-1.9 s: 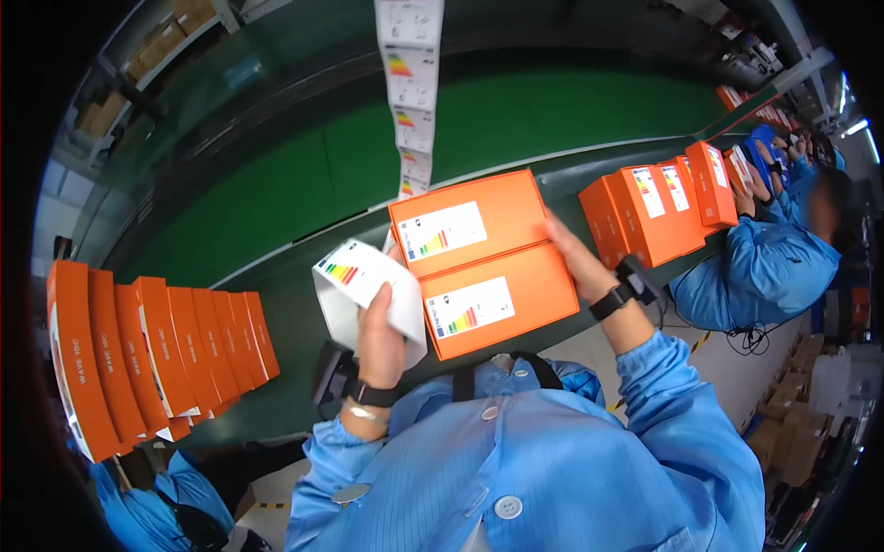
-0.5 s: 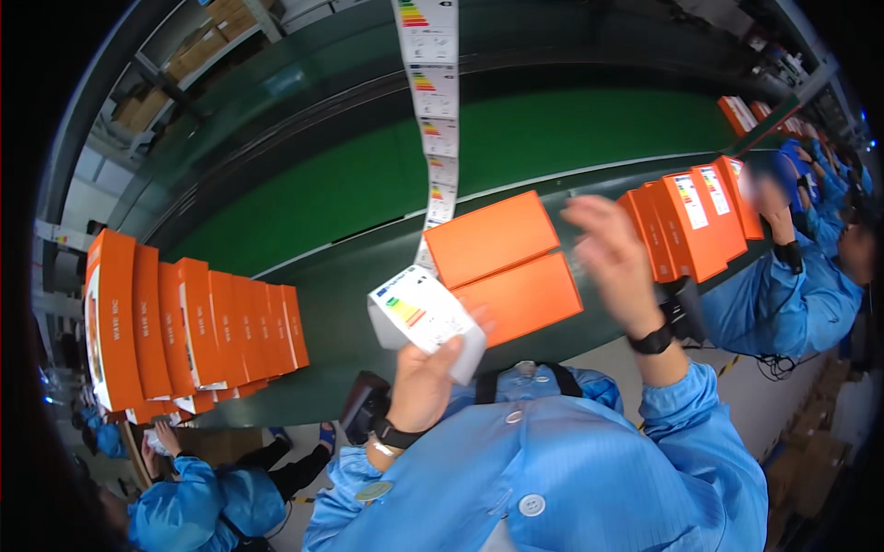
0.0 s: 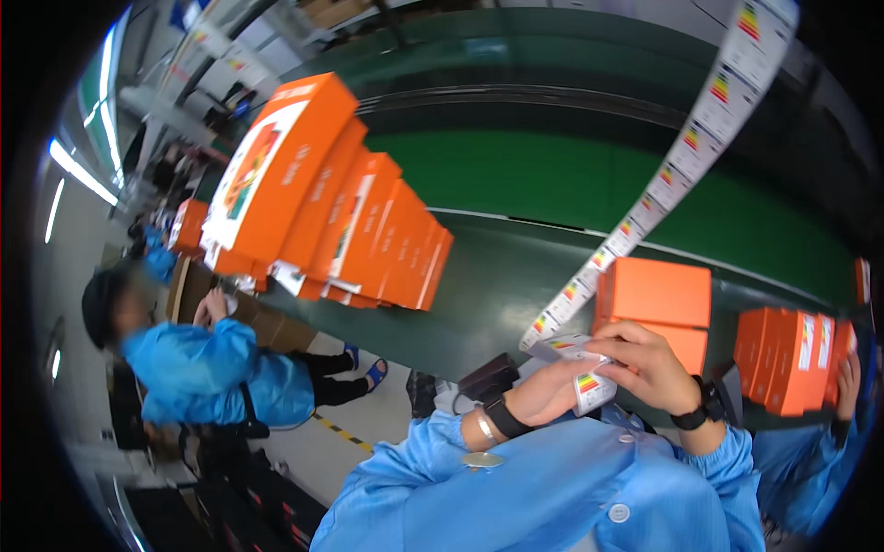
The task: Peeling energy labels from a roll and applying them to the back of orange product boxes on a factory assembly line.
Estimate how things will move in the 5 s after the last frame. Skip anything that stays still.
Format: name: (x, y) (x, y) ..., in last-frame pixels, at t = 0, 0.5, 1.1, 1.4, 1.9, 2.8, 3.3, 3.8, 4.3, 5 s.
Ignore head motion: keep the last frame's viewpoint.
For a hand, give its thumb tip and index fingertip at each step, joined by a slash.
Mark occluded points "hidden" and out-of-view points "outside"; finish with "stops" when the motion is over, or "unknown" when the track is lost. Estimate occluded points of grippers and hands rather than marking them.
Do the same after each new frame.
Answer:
long strip of energy labels: (638, 224) (636, 214) (620, 234) (600, 228) (603, 226) (615, 225) (621, 232) (616, 240) (574, 219) (636, 249)
energy label sticker: (591, 388) (578, 344) (642, 295) (641, 300) (638, 299) (643, 289) stops
energy label sticker: hidden hidden (577, 323) (584, 331) (583, 330) (582, 316) (583, 363) (578, 354) (643, 360) (620, 356)
energy label sticker: hidden hidden hidden hidden hidden hidden hidden hidden (515, 299) (570, 367)
left hand: (589, 358)/(612, 337) (561, 309)/(585, 307) (598, 350)/(609, 337) (599, 352)/(608, 343) (597, 351)/(607, 342) (600, 342)/(605, 329) (574, 335)/(597, 333) (563, 327)/(583, 327) (529, 325)/(539, 313) (574, 394)/(590, 383)
right hand: (602, 373)/(593, 351) (603, 363)/(598, 349) (635, 282)/(614, 245) (633, 288)/(609, 251) (629, 284)/(604, 247) (656, 285)/(659, 252) (581, 362)/(575, 337) (595, 372)/(596, 358) (637, 346)/(621, 315) (624, 346)/(598, 314)

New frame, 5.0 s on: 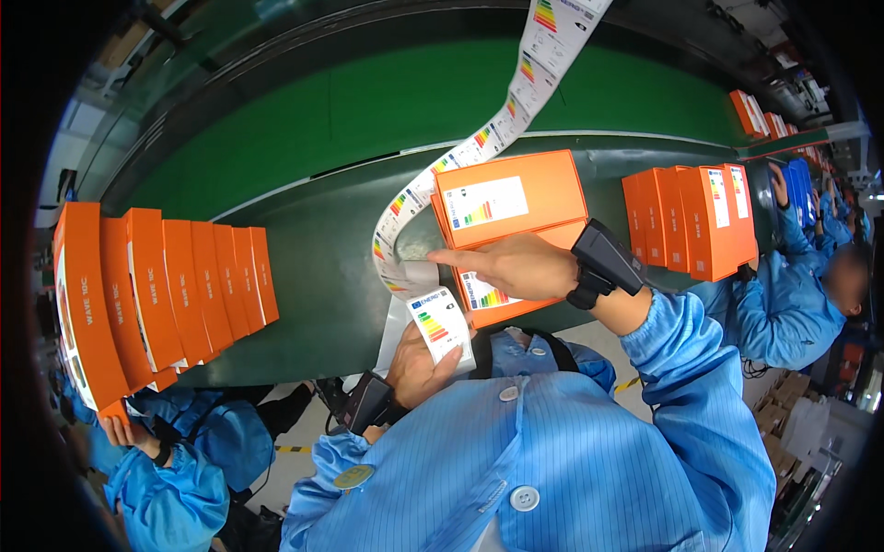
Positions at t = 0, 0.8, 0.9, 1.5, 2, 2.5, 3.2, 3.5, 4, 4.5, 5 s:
long strip of energy labels: (463, 156) (448, 69) (447, 69) (440, 45) (448, 32) (483, 46) (458, 75) (463, 101) (445, 137) (433, 144) (435, 139)
pair of orange boxes: (515, 235) (515, 235) (515, 235) (520, 230) (521, 234) (715, 212) (742, 215) stops
energy label sticker: (488, 203) (488, 203) (488, 203) hidden hidden (736, 171) (757, 194) (766, 193) stops
energy label sticker: (490, 288) (474, 289) (477, 286) (494, 272) (506, 276) (695, 222) (730, 192) (746, 190) stops
energy label sticker: (438, 323) (412, 317) (410, 313) (391, 250) (384, 241) (371, 224) (355, 253) (429, 280) (432, 336) (437, 323) (429, 314)
left hand: (455, 352)/(469, 330) (421, 340)/(422, 306) (419, 333)/(422, 304) (416, 274)/(420, 255) (435, 241)/(445, 227) (375, 225)/(392, 173) (377, 268)/(391, 231) (455, 308)/(462, 277) (393, 278)/(441, 268) (397, 276)/(440, 263) (389, 267)/(429, 255)
right hand: (492, 274)/(442, 252) (477, 256)/(452, 234) (455, 271)/(434, 249) (537, 209)/(559, 179) (551, 206)/(559, 182) (760, 254)/(742, 235) (776, 252)/(782, 252) (496, 284)/(485, 231) (442, 313)/(422, 293) (441, 287)/(420, 269) (440, 295)/(429, 280)

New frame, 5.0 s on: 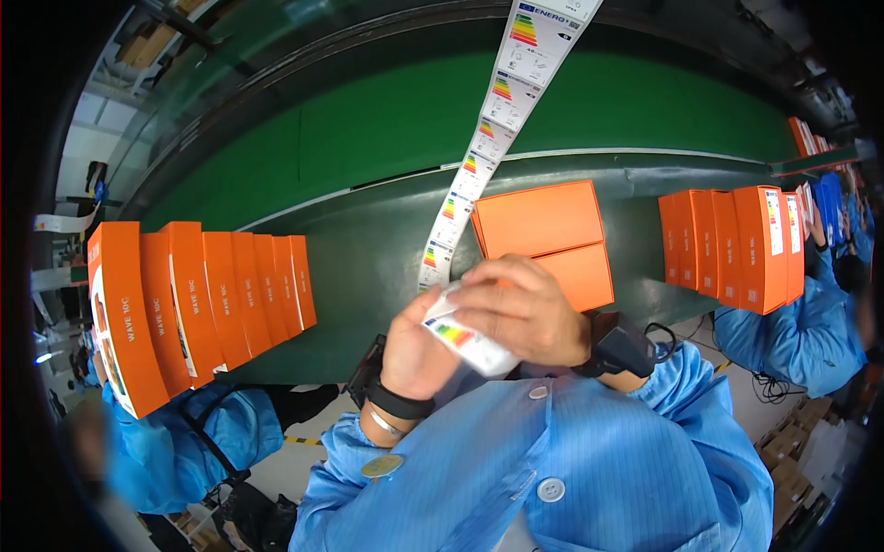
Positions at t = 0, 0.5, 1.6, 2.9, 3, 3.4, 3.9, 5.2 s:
long strip of energy labels: (477, 166) (348, 162) (432, 161) (454, 163) (477, 179) (467, 183) (398, 185) (464, 189)
energy label sticker: (466, 335) (538, 220) (516, 236) (520, 227) stops
energy label sticker: hidden (234, 263) (472, 263) (462, 320) (472, 337) (473, 350) (562, 297) (522, 300)
left hand: (430, 288)/(468, 278) (240, 292)/(285, 259) (495, 284)/(502, 266) (475, 316)/(491, 293) (435, 298)/(481, 278) (444, 302)/(485, 293) (251, 271)/(302, 254) (492, 340)/(502, 327)
right hand: (477, 320)/(467, 306) (533, 206)/(507, 172) (512, 226)/(472, 192) (478, 319)/(460, 297) (473, 325)/(459, 301) (481, 339)/(465, 315) (607, 285)/(586, 256) (521, 285)/(482, 261)

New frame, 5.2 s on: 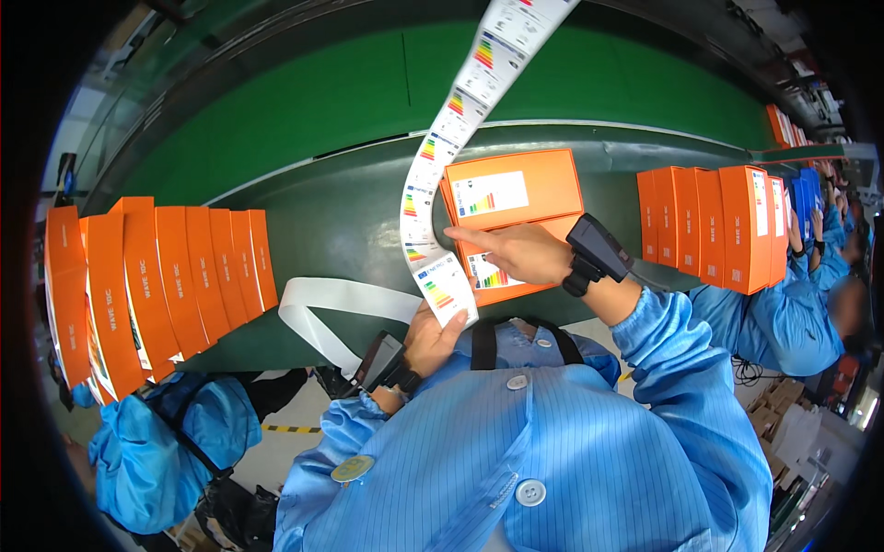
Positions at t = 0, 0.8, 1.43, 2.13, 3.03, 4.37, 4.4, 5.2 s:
long strip of energy labels: (435, 155) (442, 139) (427, 95) (473, 48) (374, 150) (430, 118) (434, 122) (358, 150)
pair of orange boxes: (518, 225) (518, 225) (532, 212) (603, 216) (663, 216) (657, 196) stops
energy label sticker: (490, 193) (490, 193) (501, 185) (620, 183) (680, 200) (679, 185) stops
energy label sticker: (495, 270) (495, 266) (528, 245) (578, 209) (654, 196) (651, 180) stops
energy label sticker: (445, 288) (453, 284) (475, 210) (430, 211) (336, 280) (397, 284) (401, 289) (395, 261)
left hand: (463, 312)/(473, 298) (468, 309)/(475, 293) (495, 224)/(491, 204) (445, 220)/(454, 198) (344, 296)/(352, 283) (411, 309)/(420, 293) (415, 311)/(422, 296) (347, 247)/(373, 238)
right hand: (494, 255)/(453, 230) (499, 254)/(498, 210) (585, 196)/(571, 191) (637, 247)/(619, 238) (665, 221)/(650, 209) (410, 279)/(393, 255) (413, 282)/(396, 263) (423, 264)/(415, 259)

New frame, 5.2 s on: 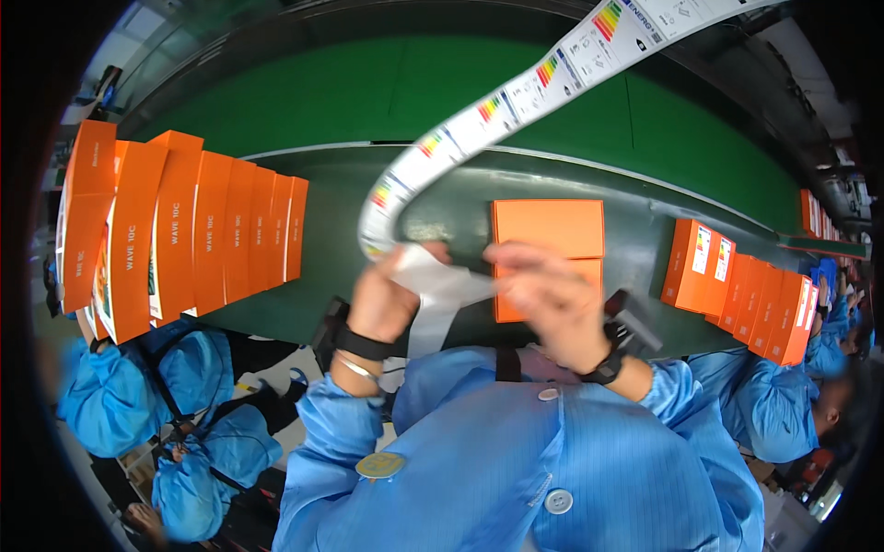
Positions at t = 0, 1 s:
long strip of energy labels: (442, 145) (433, 163)
energy label sticker: (477, 287) (525, 242)
left hand: (404, 248)/(433, 244) (488, 281)/(495, 274)
right hand: (508, 298)/(498, 290) (522, 234)/(488, 204)

